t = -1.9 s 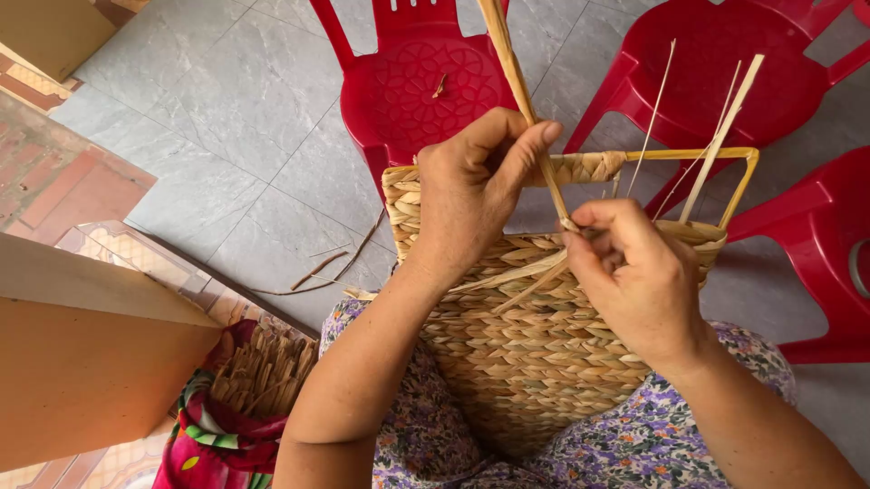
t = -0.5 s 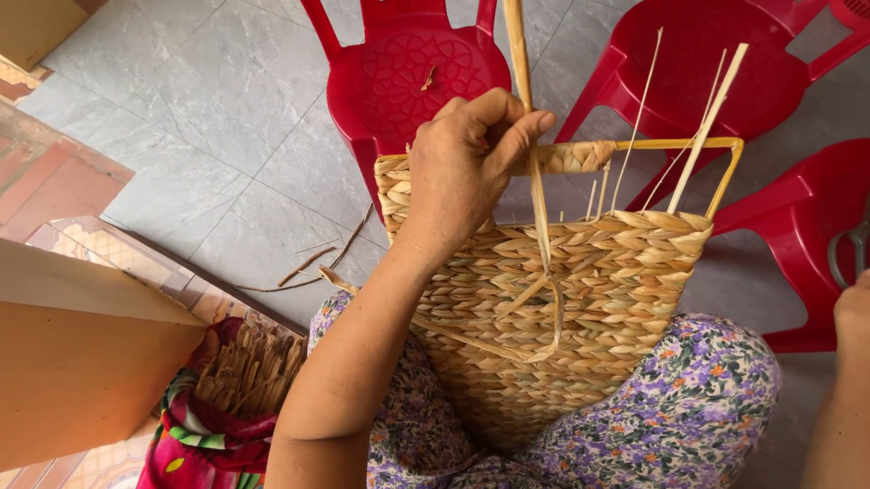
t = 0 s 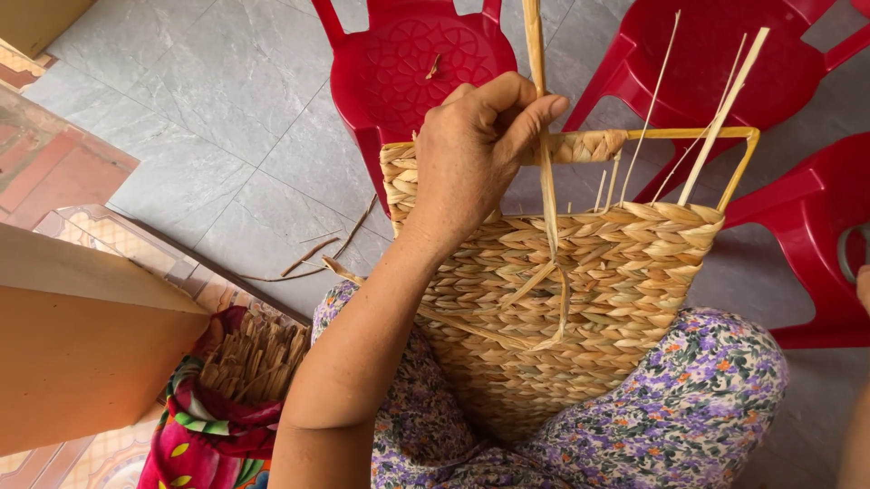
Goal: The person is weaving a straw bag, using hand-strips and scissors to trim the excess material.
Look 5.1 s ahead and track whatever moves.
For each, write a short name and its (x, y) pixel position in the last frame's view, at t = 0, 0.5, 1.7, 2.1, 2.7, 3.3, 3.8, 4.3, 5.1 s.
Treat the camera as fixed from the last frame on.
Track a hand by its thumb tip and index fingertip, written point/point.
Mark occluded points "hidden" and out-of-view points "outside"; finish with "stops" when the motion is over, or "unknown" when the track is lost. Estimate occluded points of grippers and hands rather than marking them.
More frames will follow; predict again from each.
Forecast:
long pale straw strip: (542, 109) (550, 115) (541, 96) (549, 84) (650, 72) (670, 109) (615, 160) (602, 243) (574, 253)
left hand: (564, 109)/(537, 125) (572, 106)/(548, 128) (552, 111)/(536, 134) (561, 119)/(539, 135) (589, 168)/(566, 148) (598, 249)/(582, 249) (613, 196)/(604, 182) (614, 249)/(607, 259) (592, 197)/(596, 198)

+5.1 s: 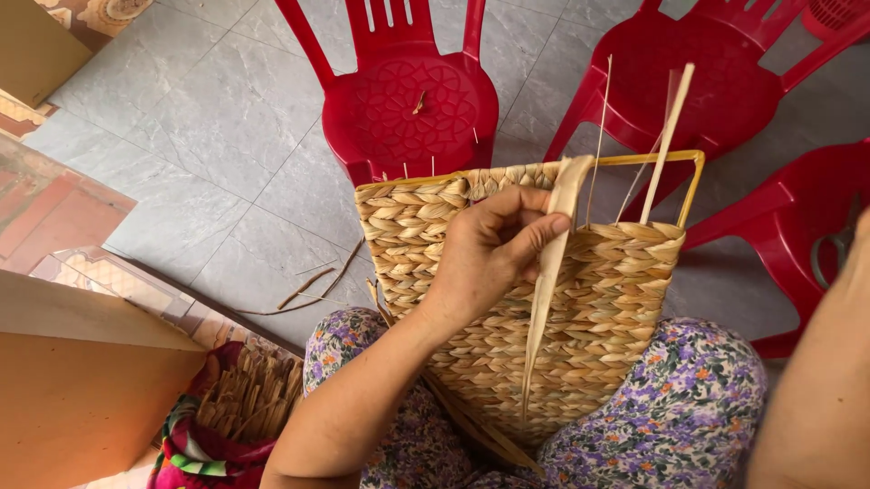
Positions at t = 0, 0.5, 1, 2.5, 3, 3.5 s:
long pale straw strip: (546, 278) (549, 278) (562, 270) (551, 271) (543, 281) (500, 299)
dark metal scissors: (836, 249) (793, 290) (763, 318) hidden hidden (786, 243)
left hand: (559, 226)/(564, 227) (545, 208)/(550, 197) (552, 207)/(556, 218) (547, 201)/(552, 218) (558, 220)/(568, 224) (566, 240)/(571, 252)

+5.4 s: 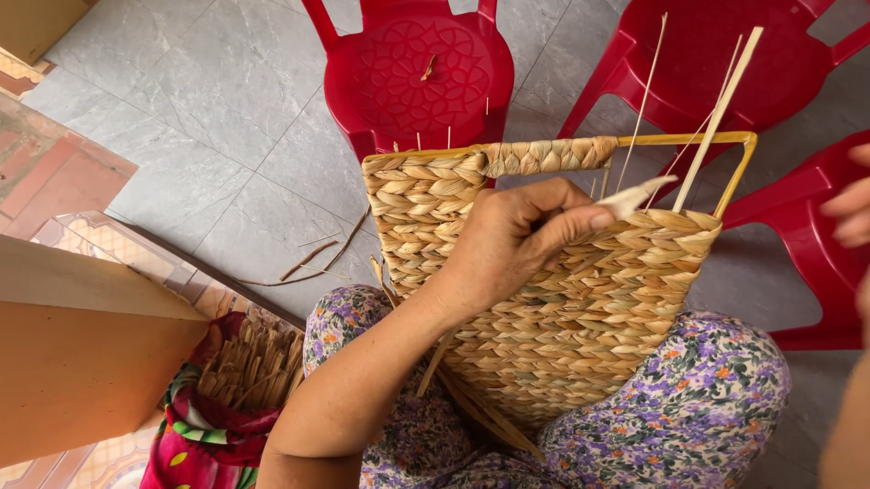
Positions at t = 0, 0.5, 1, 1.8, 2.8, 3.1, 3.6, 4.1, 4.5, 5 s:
long pale straw strip: (571, 221) (636, 241) (706, 230) (639, 272) (676, 300) (665, 300) (655, 290) (652, 293) (660, 295) (599, 284)
left hand: (602, 221)/(599, 227) (555, 261)/(554, 256) (553, 283)/(553, 270) (494, 267)/(497, 238) (487, 279)/(504, 228) (459, 250)/(474, 217) (462, 169)/(498, 172) (453, 191)/(484, 186) (450, 191)/(477, 179) (450, 195)/(473, 175)

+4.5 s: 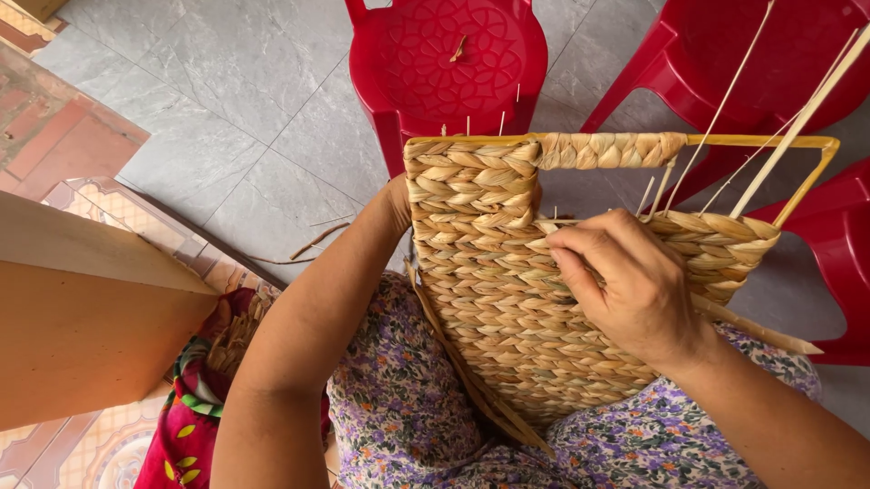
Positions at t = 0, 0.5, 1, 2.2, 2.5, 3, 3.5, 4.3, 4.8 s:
long pale straw strip: (693, 302) (641, 286) (648, 286) (642, 279) (644, 281) (647, 282) (644, 278) (642, 288) (657, 293)
left hand: (471, 180)/(499, 169) (470, 184)/(495, 165) (479, 160)/(503, 148) (487, 267)/(506, 216) (486, 264)/(503, 217) (502, 242)/(500, 219) (493, 238)/(489, 221) (503, 229)/(490, 234) (489, 241)/(476, 240)
right hand: (554, 255)/(559, 241) (591, 125)/(594, 115) (537, 204)/(540, 185) (543, 209)/(531, 198) (544, 214)/(536, 202) (545, 218)/(539, 206) (534, 218)/(530, 207) (537, 234)/(532, 214) (551, 242)/(551, 222)

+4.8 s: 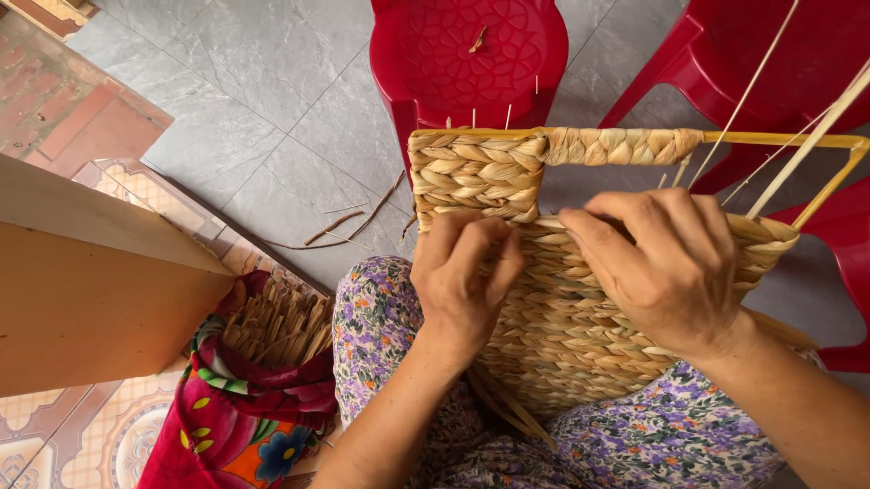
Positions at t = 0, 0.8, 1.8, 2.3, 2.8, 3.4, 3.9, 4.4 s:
long pale straw strip: (680, 285) (634, 290) (639, 257) (640, 256) (651, 259) (637, 271) (627, 292) (702, 179)
left hand: (507, 229)/(494, 227) (579, 224)/(589, 204) (502, 225)/(486, 209) (506, 229)/(491, 226) (511, 242)/(530, 208) (523, 247)/(548, 218) (543, 231)/(561, 205) (541, 217)/(553, 192)
right hand: (570, 231)/(571, 211) (638, 307)/(629, 283) (609, 257)/(610, 239) (601, 256)/(609, 238) (625, 271)/(630, 246) (644, 287)/(632, 259) (643, 322)/(621, 285) (757, 147)/(732, 107)

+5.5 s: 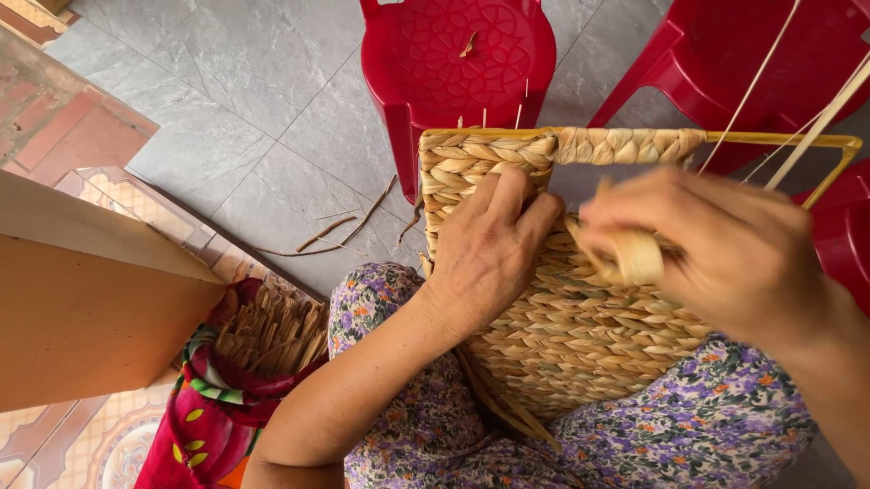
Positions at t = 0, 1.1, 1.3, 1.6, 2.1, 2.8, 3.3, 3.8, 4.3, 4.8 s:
long pale straw strip: (632, 255) (607, 114) (572, 76) (582, 113) (584, 107) (585, 113) (584, 126) (563, 354) (611, 343) (624, 364)
left hand: (537, 229)/(548, 206) (540, 227)/(547, 205) (546, 220)/(545, 198) (527, 259)/(543, 233) (532, 263)/(555, 219) (557, 246)/(554, 226) (550, 227)/(545, 202) (546, 230)/(548, 202) (537, 237)/(552, 205) (532, 248)/(553, 219)
right hand: (580, 252)/(601, 223) (636, 63)/(626, 47) (577, 21)/(564, 56) (570, 153)/(560, 153) (566, 170)/(554, 158) (571, 172)/(548, 169) (574, 275)/(573, 244) (642, 474)/(616, 464) (605, 356)/(601, 329) (613, 366)/(611, 348)

